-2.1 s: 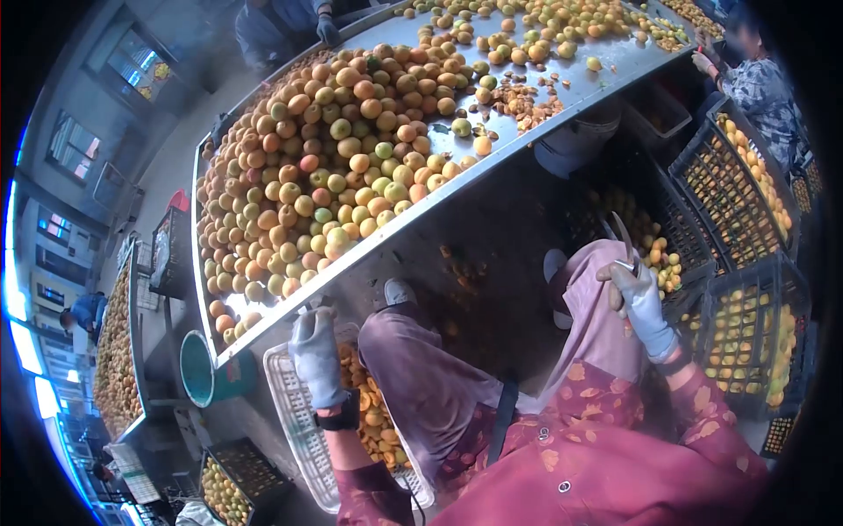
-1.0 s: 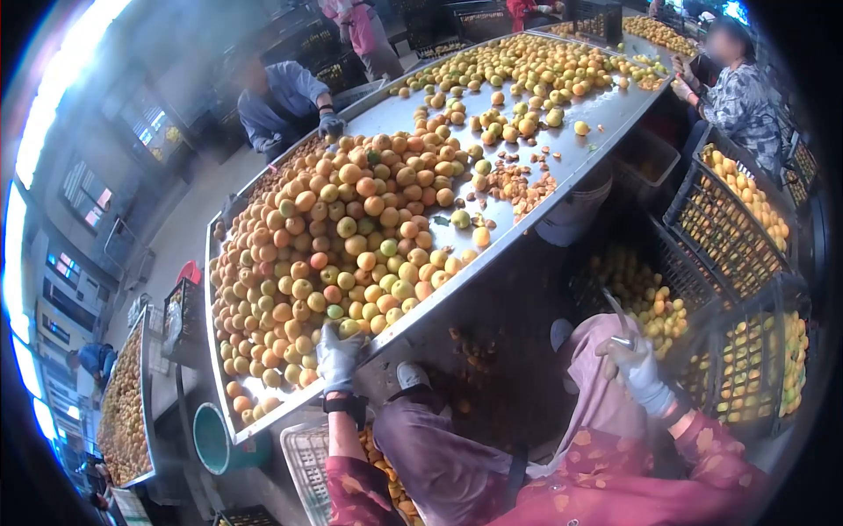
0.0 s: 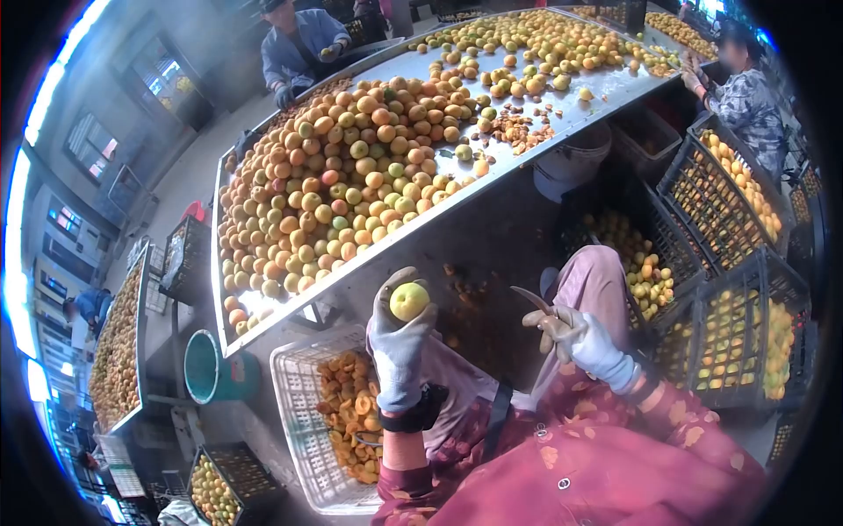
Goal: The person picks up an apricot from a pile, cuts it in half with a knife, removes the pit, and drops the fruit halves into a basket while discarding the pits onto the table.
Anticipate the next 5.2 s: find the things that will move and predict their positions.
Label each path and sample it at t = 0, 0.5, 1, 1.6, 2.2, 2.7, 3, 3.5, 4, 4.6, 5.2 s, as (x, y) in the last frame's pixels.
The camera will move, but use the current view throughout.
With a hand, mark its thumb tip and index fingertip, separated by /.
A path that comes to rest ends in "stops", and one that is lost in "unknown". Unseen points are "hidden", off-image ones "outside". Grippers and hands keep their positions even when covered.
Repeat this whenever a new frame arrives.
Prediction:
curved knife with red handle: (545, 309) (501, 344) (514, 343) (530, 338) (514, 354) (520, 357) (522, 360) (524, 365) (528, 374) (534, 369) (549, 367)
yellow-green apricot: (410, 301) (461, 335) (469, 350) (466, 350) (477, 356) (484, 363) (485, 368) (488, 375) (492, 382) (503, 372) (522, 373)
left hand: (432, 307)/(409, 276) (482, 349)/(456, 297) (484, 357)/(471, 321) (488, 353)/(468, 318) (499, 366)/(484, 331) (502, 374)/(494, 342) (498, 376)/(493, 346) (504, 381)/(501, 357) (511, 384)/(505, 363) (522, 380)/(519, 352) (535, 375)/(536, 355)
right hand: (547, 318)/(533, 322) (503, 355)/(492, 343) (515, 361)/(510, 360) (535, 348)/(520, 348) (521, 369)/(519, 355) (527, 369)/(528, 355) (529, 372)/(545, 361) (532, 376)/(542, 370) (537, 387)/(537, 377) (539, 387)/(541, 385) (551, 380)/(549, 384)

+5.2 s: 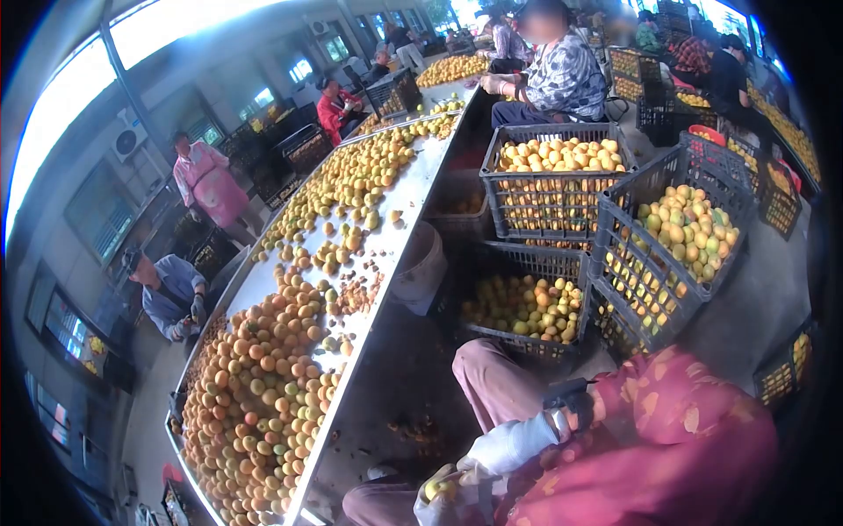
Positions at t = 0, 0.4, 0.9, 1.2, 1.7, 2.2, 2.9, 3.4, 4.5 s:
curved knife with red handle: (461, 471) (456, 472) (451, 475) (456, 477) (453, 470) (454, 471) (455, 474) (451, 474) (446, 485)
left hand: (443, 487)/(447, 469) (423, 482)/(439, 465) (441, 481)/(436, 468) (439, 488)/(444, 473) (431, 480)/(443, 469) (427, 478)/(440, 464) (431, 476)/(441, 466) (435, 474)/(435, 470) (436, 482)/(432, 475)
right hand: (464, 480)/(476, 478) (454, 482)/(470, 485) (454, 485)/(472, 483) (462, 485)/(475, 487) (456, 483)/(474, 484) (454, 479)/(470, 485) (454, 487)/(468, 488) (449, 484)/(457, 483) (450, 500)/(446, 500)

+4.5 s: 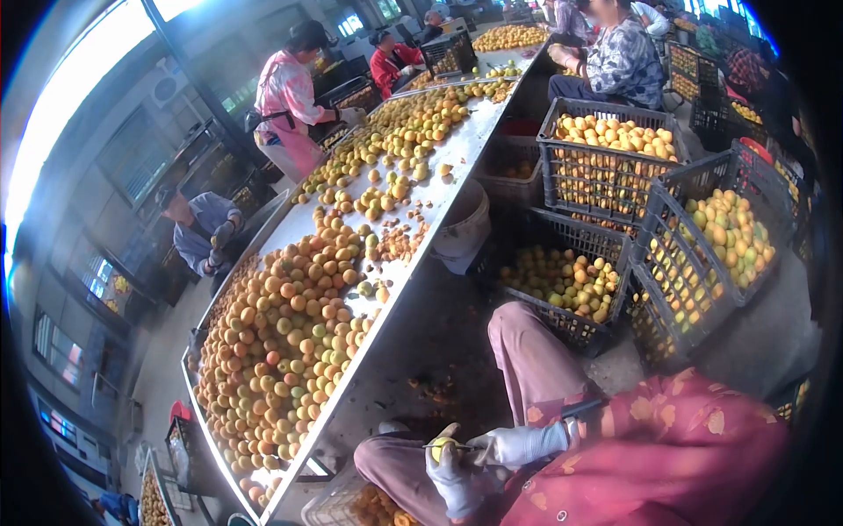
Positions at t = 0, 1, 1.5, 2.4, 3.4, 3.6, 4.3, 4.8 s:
curved knife with red handle: (466, 447) (473, 446) (481, 423) (455, 425) (456, 416) (427, 393) (422, 442) (424, 435)
yellow-green apricot: (444, 450) (452, 447) (445, 453) (455, 460) (426, 469) (422, 471) (429, 464) (404, 492)
white cigarette: hidden hidden (498, 429) (465, 442) (463, 433) (435, 417) (438, 434) (439, 444)
left hand: (457, 443)/(454, 434) (459, 441)/(448, 425) (456, 447)/(436, 433) (463, 457)/(446, 441) (393, 469)/(433, 448) (395, 469)/(427, 448) (412, 469)/(428, 452) (384, 497)/(396, 487)
right hand: (469, 463)/(462, 464) (473, 455)/(475, 466) (489, 446)/(496, 438) (453, 451)/(454, 449) (455, 441)/(449, 443) (424, 429)/(410, 411) (426, 461)/(440, 453) (426, 455)/(433, 457)

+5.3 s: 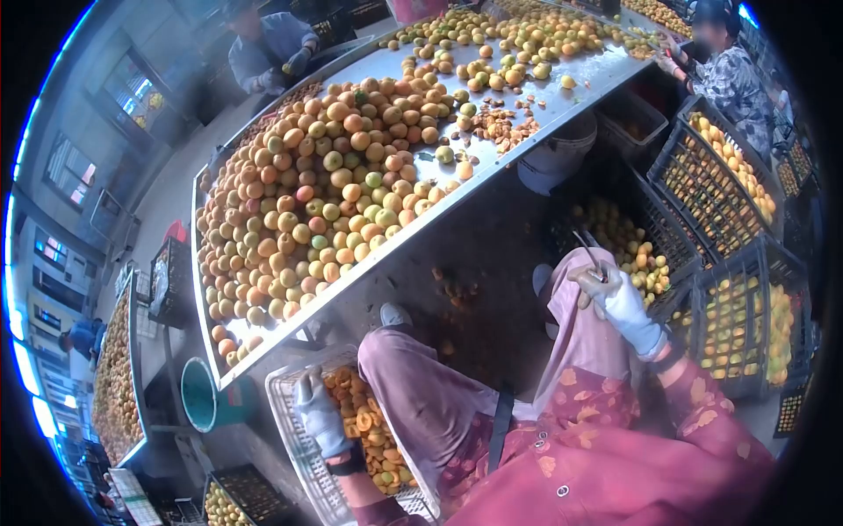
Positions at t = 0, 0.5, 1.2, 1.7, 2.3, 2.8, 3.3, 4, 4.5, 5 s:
curved knife with red handle: (595, 263) (591, 262) (595, 259) (600, 260) (564, 309) (518, 359) (499, 374) (496, 379) (503, 387) (505, 392)
orange-yellow apricot: hidden hidden hidden (379, 182) (400, 306) (433, 367) (458, 380) (462, 381) (479, 392) (482, 397)
left hand: (316, 384)/(315, 377) (372, 204)/(371, 206) (400, 204)/(392, 193) (388, 182)/(371, 168) (399, 306)/(396, 271) (403, 372)/(435, 328) (469, 391)/(435, 338) (478, 389)/(449, 349) (490, 398)/(473, 367) (499, 404)/(478, 371)
right hand: (583, 277)/(576, 282) (581, 274)/(576, 276) (586, 276)/(584, 276) (589, 276)/(586, 280) (564, 320)/(551, 325) (524, 376)/(513, 368) (508, 394)/(508, 377) (512, 400)/(514, 384) (520, 405)/(531, 388) (519, 409)/(529, 394)

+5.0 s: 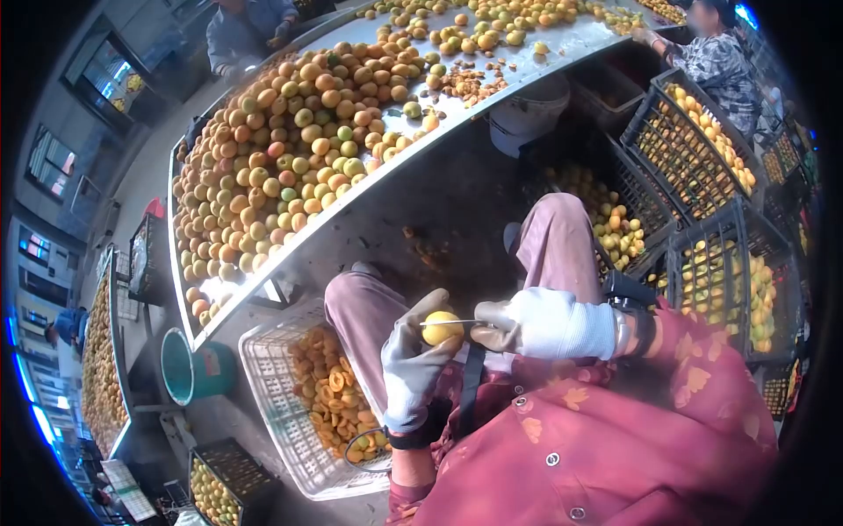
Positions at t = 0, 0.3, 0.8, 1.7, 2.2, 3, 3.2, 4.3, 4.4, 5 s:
curved knife with red handle: (465, 322) (472, 315) (472, 322) (479, 324) (475, 320) (477, 319) (468, 320) (472, 330) (467, 329) (484, 331)
left hand: (459, 336)/(436, 302) (455, 333)/(430, 292) (453, 336)/(428, 296) (448, 330)/(446, 294) (435, 314)/(461, 292) (433, 315)/(454, 298) (421, 311)/(465, 296) (439, 306)/(466, 324) (442, 306)/(460, 319) (443, 334)/(445, 311)
right hand: (479, 339)/(491, 327) (486, 336)/(495, 325) (489, 339)/(498, 326) (489, 344)/(491, 330) (478, 341)/(476, 322) (482, 337)/(474, 336) (470, 339)/(466, 333) (468, 340)/(477, 320) (468, 343)/(473, 322) (495, 349)/(498, 340)

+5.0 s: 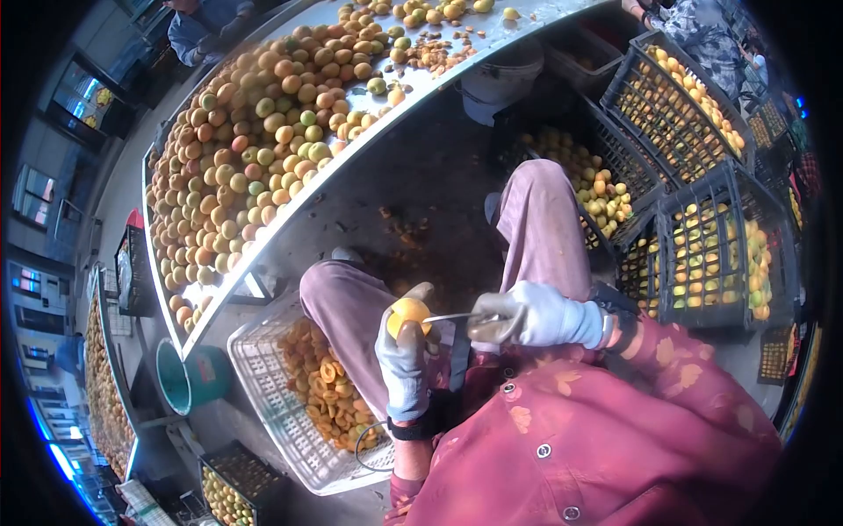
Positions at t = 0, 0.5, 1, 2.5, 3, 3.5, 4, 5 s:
curved knife with red handle: (464, 316) (455, 248) (370, 231) (399, 294) (402, 329) (445, 287) (447, 282) (407, 350)
orange-yellow apricot: (408, 318) (409, 341) (374, 353) (398, 338) (405, 349) (414, 350) (414, 349) (399, 346)
white cigarette: hidden hidden (371, 253) (385, 309) (400, 327) (442, 295) (439, 293) hidden
left hand: (419, 322)/(420, 297) (413, 337)/(413, 300) (361, 352)/(375, 315) (378, 336)/(400, 315) (375, 336)/(403, 328) (387, 334)/(414, 333) (387, 331)/(417, 329) (380, 327)/(403, 322)
right hand: (477, 334)/(480, 324) (442, 265)/(424, 279) (343, 270)/(334, 269) (366, 319)/(348, 292) (386, 344)/(391, 328) (419, 314)/(414, 306) (417, 308)/(414, 306) (403, 363)/(377, 329)

